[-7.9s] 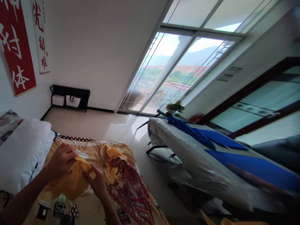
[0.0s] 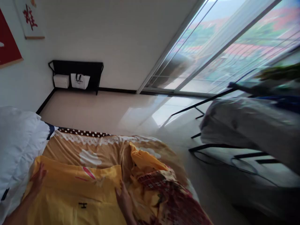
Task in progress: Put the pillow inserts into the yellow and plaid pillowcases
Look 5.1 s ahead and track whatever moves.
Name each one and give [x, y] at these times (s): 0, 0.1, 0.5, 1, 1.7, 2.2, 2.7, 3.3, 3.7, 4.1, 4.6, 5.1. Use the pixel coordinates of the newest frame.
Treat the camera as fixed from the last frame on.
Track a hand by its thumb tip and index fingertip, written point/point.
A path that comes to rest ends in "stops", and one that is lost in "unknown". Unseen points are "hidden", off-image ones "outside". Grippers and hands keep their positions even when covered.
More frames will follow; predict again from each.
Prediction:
yellow rabbit-print pillowcase: [79, 200] [77, 200] [79, 198] [82, 191] [83, 191] [82, 192] [83, 192] [83, 194] [84, 194] [83, 195] [83, 197] [83, 199]
left hand: [45, 170]/[40, 160] [53, 178]/[51, 168] [68, 167]/[69, 160] [67, 168]/[68, 160] [67, 169]/[68, 162] [67, 169]/[68, 162] [67, 168]/[67, 161] [67, 168]/[67, 161] [67, 167]/[67, 160] [55, 161]/[53, 155] [55, 181]/[55, 171] [51, 203]/[51, 191]
right hand: [118, 187]/[120, 181] [105, 194]/[106, 187] [78, 174]/[78, 166] [110, 176]/[114, 169] [74, 172]/[74, 164] [113, 174]/[116, 169] [84, 175]/[85, 167] [93, 182]/[96, 174] [94, 182]/[97, 173] [93, 181]/[97, 172] [92, 181]/[96, 173] [65, 206]/[67, 193]

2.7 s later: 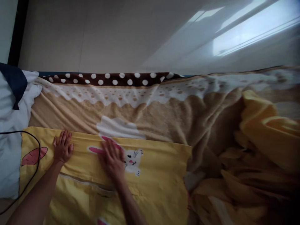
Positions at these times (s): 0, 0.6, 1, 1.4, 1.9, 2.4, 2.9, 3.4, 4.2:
yellow rabbit-print pillowcase: [101, 187] [101, 190] [102, 189] [101, 189] [101, 190] [100, 184] [102, 180] stops
left hand: [71, 143]/[70, 133] [71, 143]/[70, 133] [70, 143]/[69, 133] [47, 139]/[44, 129] [55, 165]/[50, 154] [56, 185]/[53, 174] [37, 198]/[31, 188] stops
right hand: [101, 154]/[101, 142] [116, 163]/[124, 153] [118, 163]/[125, 154] [117, 161]/[125, 152] [116, 161]/[124, 152] [74, 196]/[74, 184] outside/[161, 219] [72, 215]/[71, 206] outside

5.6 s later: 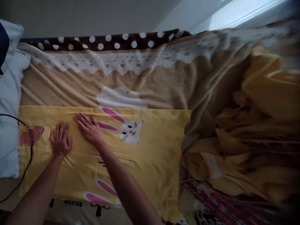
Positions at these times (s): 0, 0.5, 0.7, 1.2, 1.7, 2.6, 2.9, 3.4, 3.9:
left hand: [70, 136]/[67, 125] [69, 137]/[67, 125] [69, 137]/[66, 125] [69, 137]/[66, 125] [55, 139]/[53, 129] [87, 141]/[99, 134] [88, 142]/[97, 131] [87, 141]/[96, 131] [87, 139]/[97, 130]
right hand: [78, 127]/[73, 118] [150, 126]/[163, 116] [110, 135]/[118, 125] [111, 136]/[118, 125] [110, 135]/[118, 124] [111, 135]/[119, 123] [111, 135]/[119, 124] [76, 176]/[75, 163] [80, 183]/[75, 172]

